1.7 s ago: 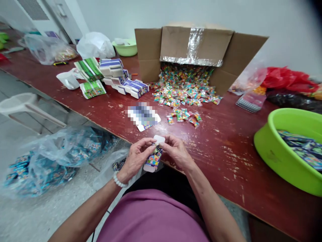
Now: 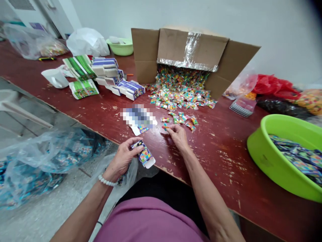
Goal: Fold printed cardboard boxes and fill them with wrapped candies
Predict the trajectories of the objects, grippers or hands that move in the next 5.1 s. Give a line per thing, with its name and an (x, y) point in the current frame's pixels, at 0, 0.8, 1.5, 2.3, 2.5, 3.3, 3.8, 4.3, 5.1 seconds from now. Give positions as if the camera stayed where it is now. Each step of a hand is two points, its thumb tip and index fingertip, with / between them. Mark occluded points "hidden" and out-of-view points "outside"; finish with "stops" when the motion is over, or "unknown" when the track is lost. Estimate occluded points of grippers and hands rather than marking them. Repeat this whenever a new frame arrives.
purple printed candy box: (144, 154) (156, 165) (154, 163) (152, 164) (149, 166) hidden hidden hidden hidden
purple printed candy box: hidden hidden hidden hidden hidden (145, 125) (144, 134) (144, 167) (148, 163)
colorful wrapped candy: (167, 126) (159, 151) hidden hidden hidden hidden hidden hidden hidden
left hand: (146, 147)/(142, 140) (159, 173)/(160, 162) (156, 149)/(161, 152) (151, 145)/(162, 156) (153, 149)/(158, 156) (114, 156)/(113, 152) (119, 144)/(118, 137) (150, 172)/(155, 170) (149, 158)/(146, 146)
right hand: (166, 128)/(167, 130) (164, 147)/(164, 145) (162, 152)/(164, 144) (156, 152)/(155, 153) (154, 158)/(152, 159) (145, 126)/(155, 122) (154, 128)/(156, 129) (151, 149)/(149, 145) (153, 150)/(154, 149)

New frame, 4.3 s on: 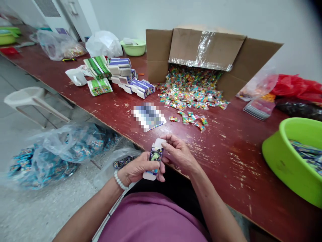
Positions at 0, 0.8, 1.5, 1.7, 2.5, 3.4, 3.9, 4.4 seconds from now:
purple printed candy box: (154, 160) (158, 157) (161, 168) (158, 167) (156, 150) (156, 148) (162, 162) (160, 164)
colorful wrapped candy: (174, 119) (174, 119) (174, 119) (174, 119) (172, 118) (168, 146) hidden hidden
left hand: (161, 165)/(165, 164) (159, 153)/(156, 142) (162, 152)/(171, 154) (159, 148)/(171, 157) (161, 144)/(160, 142) (156, 147)/(149, 143) (167, 168)/(169, 161) (169, 159)/(170, 155)
right hand: (162, 143)/(160, 140) (163, 145)/(164, 144) (168, 155)/(168, 156) (163, 155)/(164, 155) (172, 125)/(168, 122) (169, 149)/(167, 150) (171, 156)/(166, 160) (170, 149)/(169, 141)

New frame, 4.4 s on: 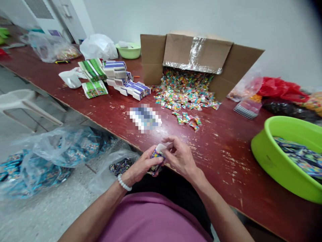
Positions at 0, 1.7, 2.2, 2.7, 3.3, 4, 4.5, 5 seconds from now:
purple printed candy box: (156, 163) (138, 161) hidden hidden hidden hidden hidden hidden
purple printed candy box: hidden hidden (151, 122) (152, 124) (154, 152) (147, 146) (159, 147) (160, 158)
left hand: (164, 158)/(166, 154) (140, 144)/(146, 145) (118, 152)/(117, 148) (127, 141)/(125, 134) (149, 143)/(164, 153) (146, 142)/(155, 146) (164, 152)/(164, 148) (160, 153)/(161, 146)
right hand: (166, 149)/(164, 141) (139, 172)/(136, 149) (150, 123)/(160, 121) (160, 122)/(161, 124) (162, 136)/(161, 136) (182, 136)/(186, 131) (164, 142)/(163, 143) (165, 144)/(165, 148)

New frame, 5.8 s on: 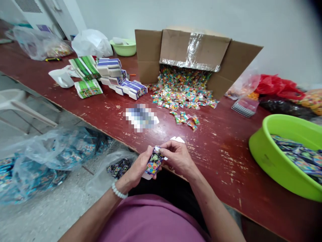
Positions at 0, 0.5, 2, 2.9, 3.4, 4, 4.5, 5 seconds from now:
purple printed candy box: (153, 163) (152, 162) (156, 163) (152, 164) (149, 163) (136, 164) hidden hidden
purple printed candy box: (175, 143) (175, 143) (175, 143) (175, 143) (175, 143) (175, 143) (170, 147) (162, 158)
left hand: (154, 145)/(162, 159) (155, 147)/(162, 147) (160, 169)/(164, 158) (152, 142)/(165, 149) (155, 147)/(158, 152) (137, 147)/(146, 149) (114, 155)/(110, 151) (162, 155)/(163, 149)
right hand: (158, 149)/(160, 151) (157, 153)/(156, 156) (162, 149)/(163, 142) (158, 154)/(156, 156) (155, 160)/(152, 157) (135, 176)/(137, 151) (169, 151)/(180, 139) (173, 145)/(176, 145)

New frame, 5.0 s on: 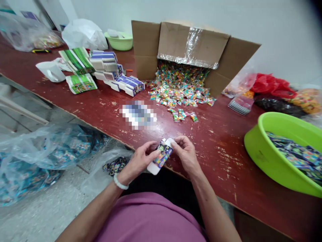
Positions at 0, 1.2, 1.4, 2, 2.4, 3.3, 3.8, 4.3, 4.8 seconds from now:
purple printed candy box: (162, 155) (164, 156) (164, 162) (161, 167) (163, 168) (157, 168) (136, 181) (151, 165) (150, 165)
left hand: (160, 152)/(161, 146) (163, 157)/(156, 140) (162, 155)/(160, 147) (155, 147)/(167, 158) (159, 150)/(166, 149) (158, 156)/(158, 155) (135, 187)/(134, 180) (156, 172)/(157, 161) (160, 167)/(160, 158)
right hand: (171, 142)/(175, 142) (165, 149)/(169, 144) (166, 148)/(167, 151) (163, 154)/(161, 153) (162, 153)/(160, 153) (185, 121)/(184, 115) (192, 122)/(194, 123) (159, 156)/(155, 158) (158, 153)/(156, 154)

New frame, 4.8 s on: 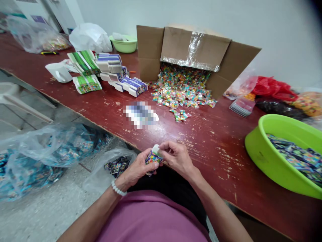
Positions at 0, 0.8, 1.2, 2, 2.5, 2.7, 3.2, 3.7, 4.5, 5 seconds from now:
purple printed candy box: (153, 159) (152, 164) (153, 163) (140, 161) hidden hidden hidden hidden hidden hidden
purple printed candy box: hidden hidden hidden hidden (146, 118) (147, 119) (150, 167) (147, 159) (151, 162) (146, 164)
left hand: (162, 164)/(162, 156) (152, 146)/(161, 153) (151, 145)/(163, 153) (142, 147)/(144, 146) (113, 155)/(109, 151) (116, 148)/(112, 142) (152, 164)/(165, 169) (156, 158)/(157, 160) (153, 153)/(155, 150) (146, 147)/(156, 150)
right hand: (160, 151)/(158, 151) (158, 151)/(155, 155) (156, 152)/(155, 153) (139, 172)/(139, 145) (148, 119)/(156, 117) (152, 117)/(157, 117) (156, 146)/(156, 148) (153, 152)/(153, 156) (156, 147)/(158, 149) (153, 149)/(152, 153)

